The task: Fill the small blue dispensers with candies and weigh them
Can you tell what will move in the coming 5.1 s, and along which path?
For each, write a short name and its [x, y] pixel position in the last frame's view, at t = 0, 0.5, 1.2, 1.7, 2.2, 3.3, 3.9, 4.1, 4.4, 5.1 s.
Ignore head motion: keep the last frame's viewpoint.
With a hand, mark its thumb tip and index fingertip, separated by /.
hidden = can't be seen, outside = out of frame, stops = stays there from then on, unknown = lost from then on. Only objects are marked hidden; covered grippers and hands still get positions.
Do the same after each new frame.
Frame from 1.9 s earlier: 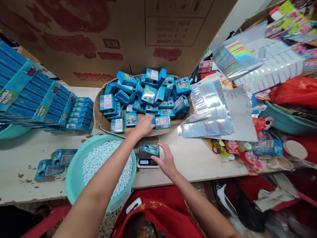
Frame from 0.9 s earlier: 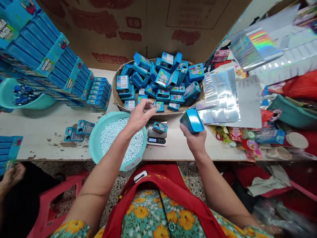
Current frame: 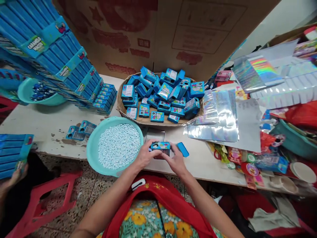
small blue candy dispenser: [160, 147] [135, 141] [128, 135] [102, 131] [76, 142] [81, 141] stops
small blue candy dispenser: [182, 149] [182, 149] [182, 149] [182, 149] [182, 149] [177, 152] [131, 139] [121, 142] [120, 142] [120, 138]
left hand: [159, 149]/[157, 140] [119, 132]/[124, 134] [116, 129]/[116, 128] [103, 134]/[98, 127] [81, 144]/[73, 142] [128, 136]/[125, 138] [102, 130]/[106, 134] [98, 127]/[102, 131] [99, 125]/[101, 130] [100, 123]/[103, 127]
right hand: [163, 154]/[170, 143] [135, 146]/[135, 139] [126, 139]/[130, 133] [131, 133]/[136, 120] [176, 151]/[193, 146] [175, 159]/[176, 145] [128, 144]/[131, 136] [118, 147]/[118, 140] [116, 146]/[117, 138] [115, 144]/[117, 135]

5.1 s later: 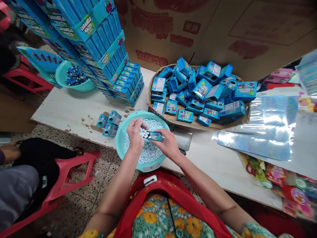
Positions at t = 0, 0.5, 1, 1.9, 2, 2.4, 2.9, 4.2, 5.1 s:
small blue candy dispenser: [110, 130] [110, 130] [110, 130] [110, 130] [110, 130] [110, 130] [110, 130] [110, 128] [85, 114]
small blue candy dispenser: [154, 136] [153, 138] [151, 136] [154, 139] [152, 140] [152, 138] [152, 139] [148, 132] [144, 128]
pair of blue candy dispensers: [109, 120] [109, 120] [109, 120] [109, 120] [109, 120] [109, 120] [109, 120] [105, 119] [75, 108]
left hand: [141, 120]/[142, 124] [142, 122]/[144, 125] [133, 119]/[138, 122] [138, 126]/[138, 128] [137, 125]/[137, 127] [138, 123]/[140, 126] [137, 129]/[140, 128] [104, 127]/[106, 124] [79, 110]/[77, 109]
right hand: [151, 142]/[153, 134] [149, 142]/[151, 134] [150, 140]/[153, 132] [153, 143]/[154, 136] [150, 143]/[151, 137] [148, 143]/[150, 135] [149, 142]/[151, 135] [148, 136]/[150, 130] [143, 130]/[145, 124]

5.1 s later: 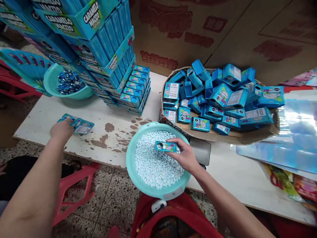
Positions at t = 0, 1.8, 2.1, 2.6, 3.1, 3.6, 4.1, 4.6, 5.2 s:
small blue candy dispenser: [165, 147] [220, 156] [220, 156] [220, 156] [221, 158] [190, 163] [201, 164] [212, 169] [275, 165]
small digital scale: [199, 154] [200, 155] [213, 160] stops
right hand: [165, 150]/[166, 142] [228, 157]/[215, 154] [238, 160]/[225, 159] [255, 176]/[244, 171] [230, 168]/[230, 156] [191, 171]/[190, 158] [195, 171]/[194, 158] [199, 169]/[199, 158] [237, 159]/[238, 153]

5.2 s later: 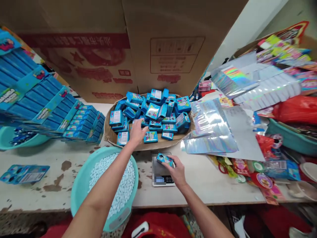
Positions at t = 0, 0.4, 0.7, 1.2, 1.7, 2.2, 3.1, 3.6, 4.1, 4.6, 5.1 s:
small blue candy dispenser: [165, 160] [166, 174] [166, 174] [166, 174] [169, 163] [144, 179] [117, 185] [102, 182] [57, 181] [55, 184] [55, 184]
small blue candy dispenser: [153, 111] [157, 129] [161, 154] [201, 178] [195, 174] [191, 176] [191, 176] [191, 176] [190, 173] [158, 168] [121, 181]
right hand: [165, 162]/[168, 156] [182, 168]/[187, 159] [162, 166]/[162, 155] [195, 180]/[199, 175] [190, 174]/[198, 171] [152, 185]/[156, 175] [126, 188]/[131, 177] [126, 188]/[130, 168] [190, 176]/[198, 175] [159, 173]/[165, 166] [120, 189]/[125, 175]

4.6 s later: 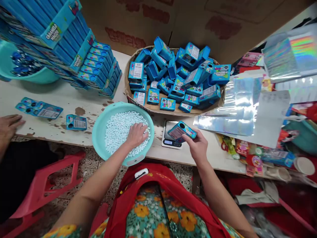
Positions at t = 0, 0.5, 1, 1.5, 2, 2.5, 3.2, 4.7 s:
small blue candy dispenser: [182, 131] [147, 133] [131, 137] [132, 134] [133, 135] [132, 133] [139, 131] [131, 131]
left hand: [147, 132]/[146, 130] [123, 121]/[123, 125] [107, 121]/[111, 126] [113, 116]/[116, 123] [115, 116]/[117, 122] [118, 117]/[120, 121] [129, 129]/[128, 130] [108, 114]/[118, 124]
right hand: [183, 136]/[188, 131] [147, 139]/[150, 130] [126, 142]/[127, 134] [130, 140]/[131, 131] [129, 139]/[130, 131] [127, 137]/[129, 129] [138, 135]/[141, 127] [128, 136]/[130, 128]

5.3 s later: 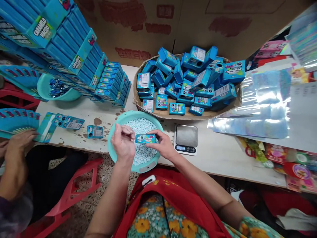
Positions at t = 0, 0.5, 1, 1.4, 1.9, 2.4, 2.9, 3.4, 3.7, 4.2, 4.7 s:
small blue candy dispenser: [146, 139] [189, 134] stops
small blue candy dispenser: [187, 90] [187, 90] [191, 85] [213, 116] [205, 126] [156, 133] [143, 137] [144, 134] [143, 134] [146, 133] [153, 133]
left hand: [118, 124]/[128, 133] [153, 118]/[152, 113] [203, 88]/[199, 75] [217, 108]/[210, 100] [152, 129]/[148, 127] [134, 126]/[134, 129] [126, 120]/[126, 123] [125, 117]/[127, 121] [126, 119]/[127, 120] [127, 120]/[129, 119] [148, 132]/[148, 131]
right hand: [146, 145]/[148, 135] [189, 139]/[193, 132] [213, 140]/[218, 135] [212, 130]/[226, 118] [204, 128]/[208, 122] [154, 139]/[157, 131] [141, 141]/[141, 133] [142, 140]/[142, 131] [141, 139]/[142, 131] [145, 137]/[145, 129] [150, 137]/[152, 129]

